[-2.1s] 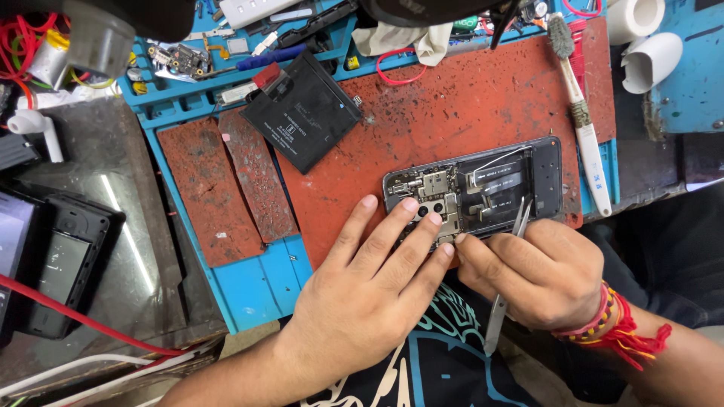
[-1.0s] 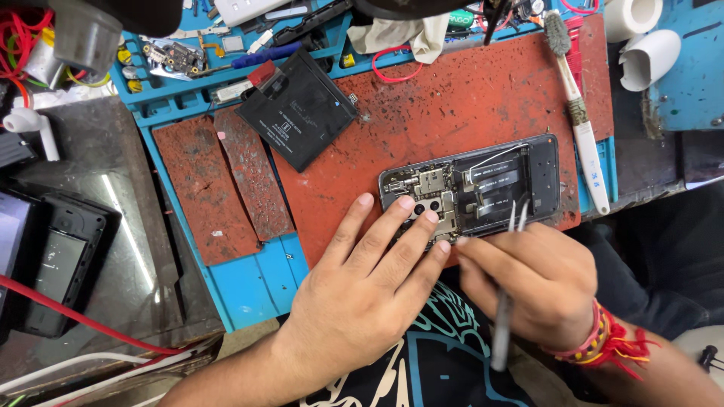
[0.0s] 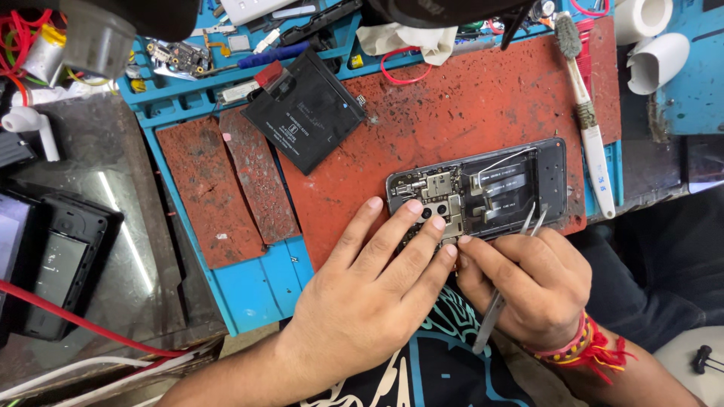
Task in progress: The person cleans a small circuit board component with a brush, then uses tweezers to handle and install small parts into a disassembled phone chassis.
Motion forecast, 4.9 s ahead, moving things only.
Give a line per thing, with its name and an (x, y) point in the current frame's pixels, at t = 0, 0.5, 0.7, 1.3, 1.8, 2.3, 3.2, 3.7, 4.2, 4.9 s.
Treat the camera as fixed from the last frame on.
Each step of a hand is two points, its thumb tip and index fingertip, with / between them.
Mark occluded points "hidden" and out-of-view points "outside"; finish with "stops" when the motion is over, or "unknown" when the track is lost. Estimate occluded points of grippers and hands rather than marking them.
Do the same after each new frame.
metal tweezers: (507, 279) (508, 282) (508, 282) (511, 280) (509, 281) (505, 282) (559, 306) (576, 322) (558, 302) (556, 303)
disassembled phone chassis: (476, 194) (476, 197) (476, 196) (476, 197) (475, 197) (477, 198) (486, 203) (497, 207) stops
left hand: (429, 292)/(444, 247) (427, 293)/(441, 248) (427, 293)/(442, 247) (428, 292)/(443, 247) (430, 295)/(443, 248) (427, 295)/(444, 248) (431, 297)/(451, 254) (441, 296)/(467, 258) (445, 294)/(468, 254) (446, 293)/(469, 249)
right hand: (464, 251)/(467, 238) (465, 253)/(466, 240) (467, 253)/(467, 239) (467, 253)/(470, 242) (468, 258)/(469, 243) (468, 254)/(467, 240) (525, 297)/(527, 273) (536, 298)/(576, 296) (517, 281)/(550, 278) (510, 283)/(541, 278)

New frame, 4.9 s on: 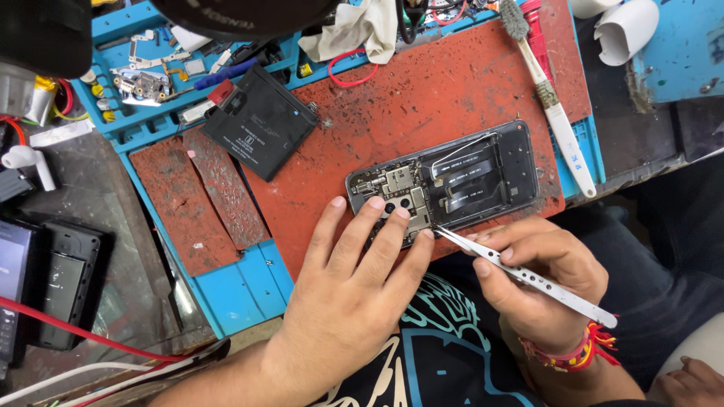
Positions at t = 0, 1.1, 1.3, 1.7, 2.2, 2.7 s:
metal tweezers: (527, 277) (513, 294) (523, 295) (546, 319) (595, 253) (554, 253)
disassembled phone chassis: (442, 183) (439, 183) (441, 184) (440, 184) (442, 194) (448, 210)
left hand: (408, 277)/(424, 232) (408, 284)/(420, 235) (405, 285)/(420, 238) (408, 273)/(406, 236) (393, 267)/(387, 230) (387, 266)/(360, 220)
right hand: (482, 263)/(509, 254) (467, 270)/(497, 267) (483, 276)/(510, 267) (535, 286)/(531, 273) (577, 212)/(553, 186) (547, 210)/(520, 156)

